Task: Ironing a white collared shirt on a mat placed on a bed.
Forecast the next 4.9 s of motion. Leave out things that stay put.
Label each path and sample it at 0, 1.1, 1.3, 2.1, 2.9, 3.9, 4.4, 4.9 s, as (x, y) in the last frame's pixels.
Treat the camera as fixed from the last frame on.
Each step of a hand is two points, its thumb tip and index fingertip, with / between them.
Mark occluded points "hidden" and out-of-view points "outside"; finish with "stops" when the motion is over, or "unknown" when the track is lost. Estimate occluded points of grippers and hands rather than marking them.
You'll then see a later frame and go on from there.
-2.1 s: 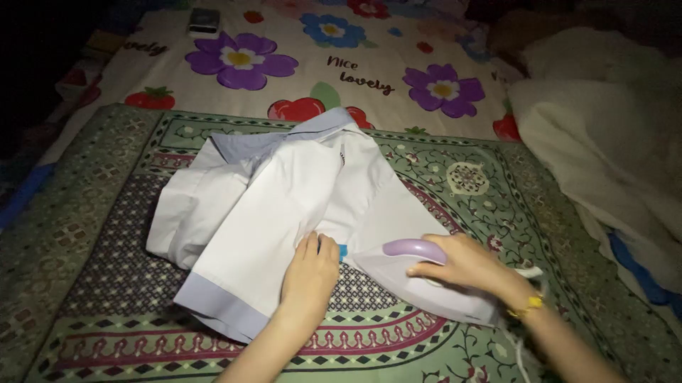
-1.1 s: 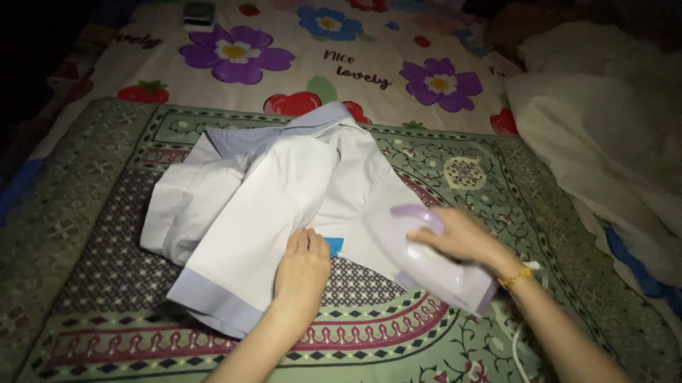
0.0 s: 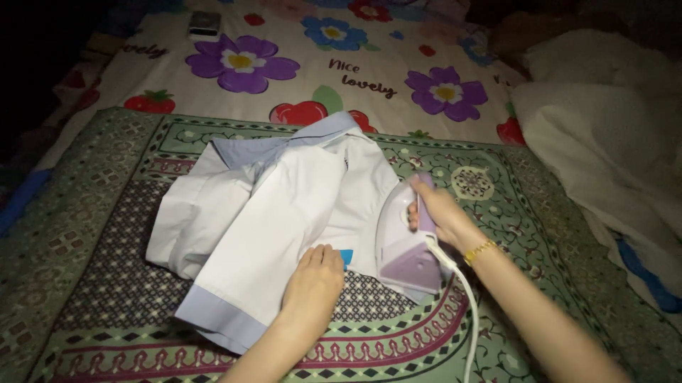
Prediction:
white and purple iron: (410, 236) (408, 222) (407, 218) (432, 223) (425, 273) (422, 282) (434, 276) (435, 224)
left hand: (324, 281)/(329, 254) (328, 287)/(343, 248) (330, 282)/(348, 252) (320, 280)/(333, 264) (320, 273)/(327, 263) (318, 272)/(320, 266) stops
right hand: (415, 180)/(413, 195) (412, 170)/(414, 185) (411, 170)/(413, 185) (427, 182)/(431, 193) (427, 259)/(414, 252) (426, 270)/(413, 259) (430, 259)/(417, 250) (450, 197)/(449, 187)

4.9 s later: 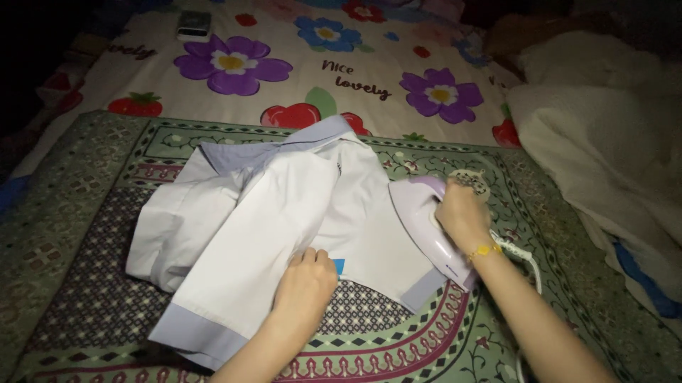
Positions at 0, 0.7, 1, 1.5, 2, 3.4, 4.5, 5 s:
white and purple iron: (434, 229) (434, 283) (394, 237) (395, 223) (421, 226) (611, 256) outside outside
white collared shirt: (270, 231) (270, 231) (270, 231) (270, 231) (270, 231) (282, 233) (153, 260) (234, 228)
left hand: (317, 281)/(318, 273) (325, 284)/(329, 250) (322, 291)/(323, 263) (322, 289)/(321, 266) (329, 288)/(325, 277) (418, 274)/(419, 256) (388, 99)/(371, 99) outside
right hand: (449, 201)/(448, 191) (420, 226)/(423, 233) (411, 173)/(408, 194) (413, 174)/(412, 198) (423, 182)/(433, 195) (571, 271)/(600, 267) (263, 287)/(294, 242) (308, 233)/(328, 245)

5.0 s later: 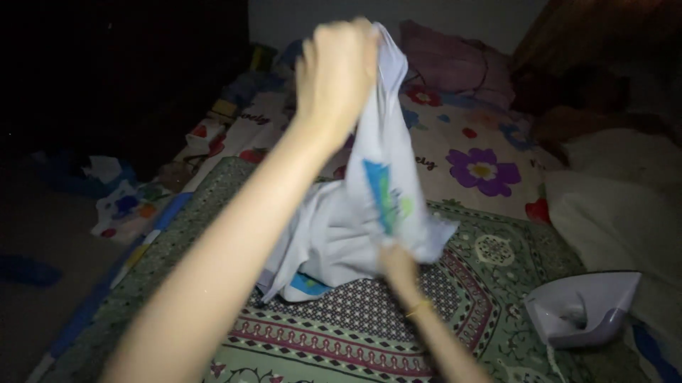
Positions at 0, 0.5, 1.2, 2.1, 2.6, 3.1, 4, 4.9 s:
white collared shirt: (360, 213) (346, 244) (347, 248) (346, 200) (352, 211) (432, 28) (342, 249) (361, 264)
left hand: (372, 30)/(364, 39) (236, 188)/(230, 198) (249, 263)/(248, 250) (127, 52)/(124, 57) (228, 71)/(229, 59) outside (214, 327)/(215, 321) (218, 273)/(212, 276)
right hand: (378, 242)/(391, 255) (407, 329)/(406, 302) (452, 266)/(447, 277) (588, 202)/(595, 188) (530, 131)/(526, 138) unknown

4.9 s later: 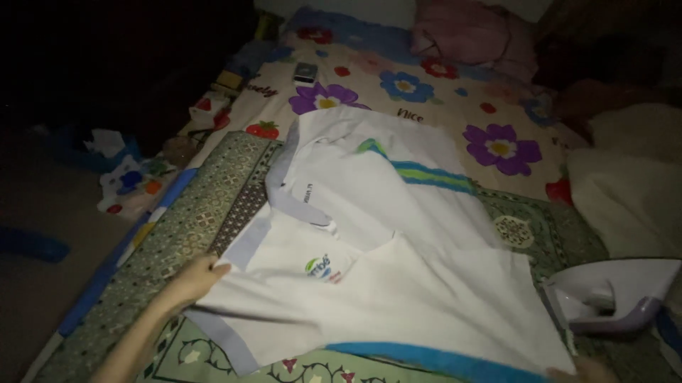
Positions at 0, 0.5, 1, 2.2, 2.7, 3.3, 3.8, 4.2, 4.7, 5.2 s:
white collared shirt: (373, 255) (364, 248) (376, 233) (398, 224) (398, 220) (403, 225) (403, 243) (400, 240) (398, 236) (406, 233)
left hand: (226, 264)/(221, 268) (243, 199)/(232, 206) (272, 185)/(262, 189) (292, 183)/(281, 180) (298, 179)/(285, 171) (277, 255)/(270, 263) (246, 275)/(246, 290) (272, 301)/(273, 289) (266, 256)/(256, 257) (331, 207)/(327, 207)
right hand: (544, 360)/(548, 354) (496, 261)/(497, 271) (517, 231)/(519, 236) (509, 212)/(527, 203) (511, 284)/(513, 284) (575, 340)/(576, 350) (572, 371)/(577, 377) (370, 338)/(362, 333) (429, 323)/(422, 328) (475, 243)/(475, 230)

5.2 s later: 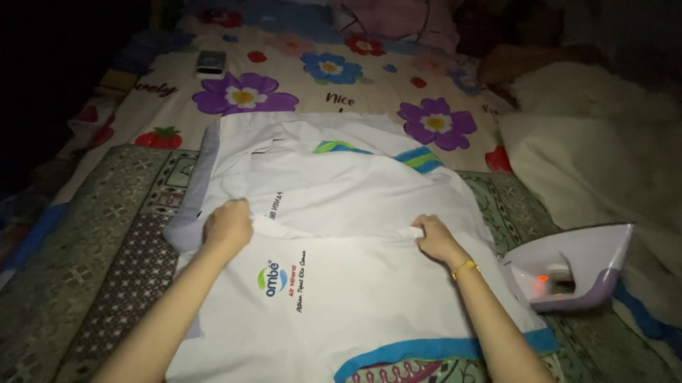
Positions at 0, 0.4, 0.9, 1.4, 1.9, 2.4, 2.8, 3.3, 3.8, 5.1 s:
white and purple iron: (568, 268) (568, 268) (568, 268) (568, 268) (568, 268) (568, 268) (568, 268) (575, 266) (617, 284) (592, 275)
white collared shirt: (341, 243) (340, 233) (325, 233) (333, 228) (338, 226) (337, 237) (330, 239) (338, 244) (338, 244) (331, 235)
left hand: (248, 226)/(245, 226) (241, 205)/(228, 182) (222, 186)/(208, 189) (238, 215)/(235, 205) (337, 361)/(338, 351) (312, 360)/(326, 348) (306, 375)/(309, 361) (338, 356)/(331, 349) (342, 352)/(335, 343) (223, 231)/(213, 200)
right hand: (417, 238)/(415, 224) (433, 209)/(431, 203) (458, 202)/(467, 203) (399, 231)/(403, 218) (519, 367)/(539, 378) (539, 368)/(541, 346) (528, 355)/(529, 344) (566, 302)/(574, 296) (603, 329)/(615, 322) (482, 233)/(470, 217)

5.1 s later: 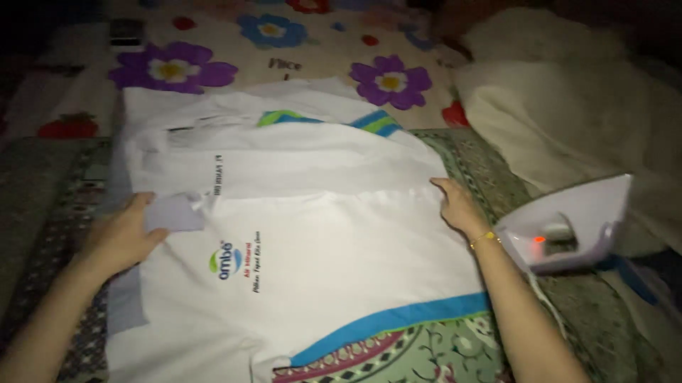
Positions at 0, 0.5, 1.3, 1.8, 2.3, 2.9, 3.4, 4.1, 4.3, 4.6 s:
white and purple iron: (567, 226) (567, 226) (567, 226) (567, 226) (577, 227) (457, 297) (461, 295) (456, 313) (451, 304) (444, 324)
left hand: (164, 229)/(146, 196) (127, 234)/(86, 221) (129, 302)/(104, 308) outside/(294, 370) (287, 371)/(312, 348) outside/(332, 367) (307, 370)/(310, 349) outside/(297, 370) (275, 382)/(292, 362) outside/(272, 377)
right hand: (447, 199)/(434, 183) (442, 177)/(446, 173) (405, 215)/(409, 209) (524, 293)/(531, 300) (570, 241)/(577, 235) (478, 265)/(468, 251) (477, 267)/(473, 259) (469, 282)/(467, 277) (474, 276)/(468, 269) (463, 289)/(457, 282)

